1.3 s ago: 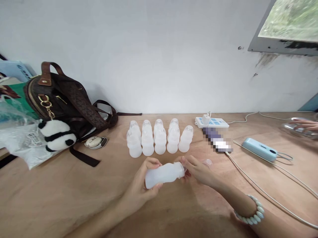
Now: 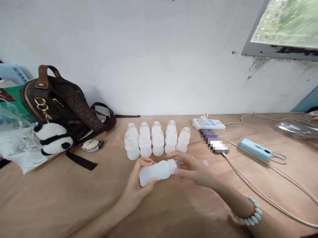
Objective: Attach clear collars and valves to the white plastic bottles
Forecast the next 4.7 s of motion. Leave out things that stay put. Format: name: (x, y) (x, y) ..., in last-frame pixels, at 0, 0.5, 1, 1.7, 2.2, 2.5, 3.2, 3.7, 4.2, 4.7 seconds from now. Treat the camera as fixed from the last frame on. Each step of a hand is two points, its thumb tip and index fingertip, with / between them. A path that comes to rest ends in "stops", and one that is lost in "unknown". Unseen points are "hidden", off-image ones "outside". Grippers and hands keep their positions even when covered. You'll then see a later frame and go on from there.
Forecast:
white plastic bottle: (156, 172) (155, 172) (155, 172) (157, 175) (158, 178) (159, 179) (165, 176) (182, 167) (186, 146) (184, 144)
clear collar with nipple valve: (173, 166) (174, 167) (174, 167) (176, 171) (177, 175) (178, 177) (182, 169) (185, 157) hidden hidden
clear dome cap: (205, 164) (202, 164) (199, 165) (183, 171) (187, 174) (186, 178) (189, 168) (186, 155) (190, 135) (187, 133)
left hand: (155, 177)/(153, 169) (153, 173)/(151, 168) (153, 170)/(151, 167) (156, 173)/(154, 170) (155, 172)/(155, 171) (156, 175)/(156, 173) (159, 175)/(161, 174) (163, 182)/(166, 172) (164, 186)/(169, 180) (165, 196)/(172, 172)
right hand: (172, 168)/(169, 164) (182, 168)/(177, 156) (193, 173)/(192, 163) (175, 186)/(175, 166) (174, 189)/(176, 170) (171, 198)/(168, 169) (174, 184)/(179, 162) (178, 172)/(182, 166) (182, 154)/(185, 152) (181, 154)/(182, 149)

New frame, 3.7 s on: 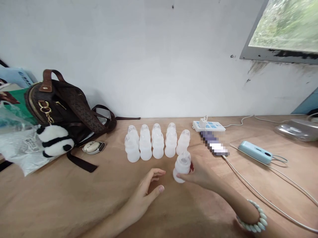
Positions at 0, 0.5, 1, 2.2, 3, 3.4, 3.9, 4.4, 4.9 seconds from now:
white plastic bottle: (181, 169) (186, 148) (183, 146) stops
clear dome cap: (185, 157) (190, 138) (187, 136) stops
left hand: (163, 185)/(165, 174) (164, 188)/(168, 183) (164, 199)/(172, 175) (162, 176)/(159, 181) (158, 176)/(158, 181) (158, 176)/(158, 181) (158, 175)/(159, 181) (136, 152)/(121, 144) (136, 155)/(129, 148)
right hand: (178, 175)/(182, 169) (182, 157)/(185, 155) (181, 157)/(182, 152) (168, 173)/(170, 176) (172, 171)/(171, 176) stops

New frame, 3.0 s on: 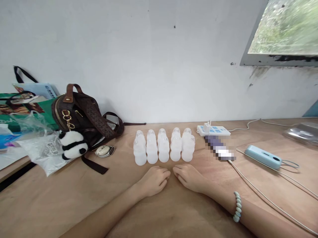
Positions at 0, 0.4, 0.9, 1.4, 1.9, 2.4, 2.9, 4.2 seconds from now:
white plastic bottle: (140, 153) (140, 153) (140, 153) (140, 153) (138, 152) (156, 180) (173, 185) (171, 184)
clear dome cap: (138, 143) (138, 143) (138, 143) (138, 143) (135, 144) (154, 169) (187, 178) (183, 179)
clear collar ring: hidden hidden hidden hidden (136, 147) (154, 173) (181, 180) (179, 180)
left hand: (164, 179)/(165, 184) (164, 179)/(165, 184) (165, 178)/(165, 183) (144, 154)/(131, 147) (144, 159)/(137, 151) (158, 188)/(159, 174) (171, 196)/(177, 181) (174, 195)/(173, 184)
right hand: (178, 174)/(178, 179) (178, 174)/(178, 179) (178, 174)/(178, 179) (179, 174)/(178, 179) (178, 174)/(178, 180) (183, 166)/(179, 172) (178, 187)/(184, 176) (177, 181)/(182, 179)

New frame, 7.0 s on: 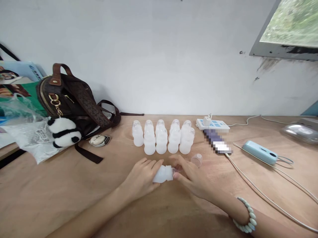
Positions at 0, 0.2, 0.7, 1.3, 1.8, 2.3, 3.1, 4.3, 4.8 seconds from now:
white plastic bottle: (159, 174) (160, 174) (161, 174) (156, 165) (135, 150) (138, 145) stops
clear collar ring: (169, 173) (170, 173) (170, 173) (176, 162) (176, 162) (173, 164) (168, 173) (183, 173) (184, 173)
clear nipple valve: (175, 173) (177, 173) (177, 172) (182, 162) (182, 162) (180, 163) (172, 173) (161, 173) (163, 177)
left hand: (158, 178)/(165, 164) (157, 175)/(164, 162) (156, 176)/(163, 162) (163, 176)/(162, 163) (140, 153)/(137, 146) (139, 154)/(132, 155) (173, 172)/(174, 175) (157, 170)/(160, 172) (144, 148)/(150, 144)
right hand: (170, 174)/(168, 164) (168, 186)/(167, 168) (168, 182)/(166, 160) (175, 168)/(172, 159) (175, 168)/(171, 158) (173, 171)/(173, 159) (170, 178)/(170, 174) (185, 176)/(180, 173) (188, 174)/(183, 173)

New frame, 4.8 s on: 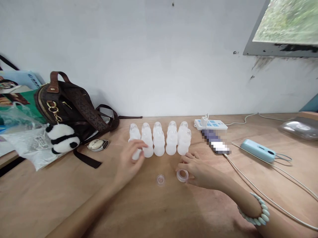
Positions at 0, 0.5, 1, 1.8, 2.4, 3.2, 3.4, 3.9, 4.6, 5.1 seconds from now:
white plastic bottle: (135, 134) (130, 131) (144, 164) (151, 166) (159, 172) (163, 181) (163, 179) (164, 182) (147, 166) (134, 157)
clear dome cap: (133, 127) (126, 120) (176, 165) (201, 150) (197, 156) stops
clear collar ring: hidden (128, 124) (170, 164) (157, 160) (171, 169) (177, 178) (176, 175) (177, 178) (185, 161) (184, 161)
clear nipple valve: hidden hidden hidden (162, 156) (178, 168) (184, 176) (183, 174) (184, 175) (192, 162) (191, 162)
left hand: (141, 151)/(147, 147) (128, 121)/(128, 120) (175, 172)/(176, 156) (159, 173)/(155, 158) (159, 173)/(168, 164) (168, 190)/(167, 171) (167, 187)/(167, 171) (167, 187)/(168, 173) (152, 169)/(148, 157) (137, 157)/(129, 152)
right hand: (186, 176)/(181, 175) (183, 158)/(178, 159) (174, 174)/(173, 159) (199, 149)/(200, 146) (181, 171)/(176, 160) (175, 185)/(173, 169) (174, 192)/(172, 163) (176, 183)/(172, 170) (185, 167)/(183, 156) (183, 168)/(181, 157)

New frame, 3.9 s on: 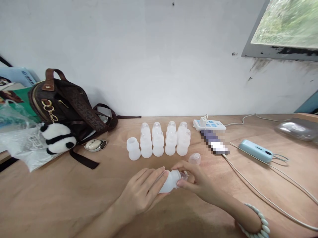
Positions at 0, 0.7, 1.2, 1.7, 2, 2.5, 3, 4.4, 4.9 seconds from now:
white plastic bottle: (163, 182) (146, 166) (133, 157) (133, 151) stops
clear collar ring: (176, 178) (184, 161) (183, 162) (181, 162) (181, 168) (178, 171) (179, 174) (183, 170) (183, 168)
clear nipple valve: (183, 176) (192, 162) (190, 162) (189, 163) (189, 170) (186, 175) (186, 174) (147, 178) (150, 182)
left hand: (166, 188)/(167, 173) (151, 169)/(147, 157) (136, 158)/(128, 152) (135, 152)/(121, 143) (157, 166)/(161, 169) (184, 170)/(181, 172) (186, 174)/(187, 176) (145, 171)/(143, 178) (144, 186)/(153, 182)
right hand: (175, 183)/(171, 171) (184, 168)/(182, 156) (182, 168)/(180, 157) (181, 169)/(185, 161) (181, 175)/(183, 172) (181, 179)/(179, 172) (180, 184)/(179, 165) (187, 172)/(180, 169) (183, 171)/(177, 170)

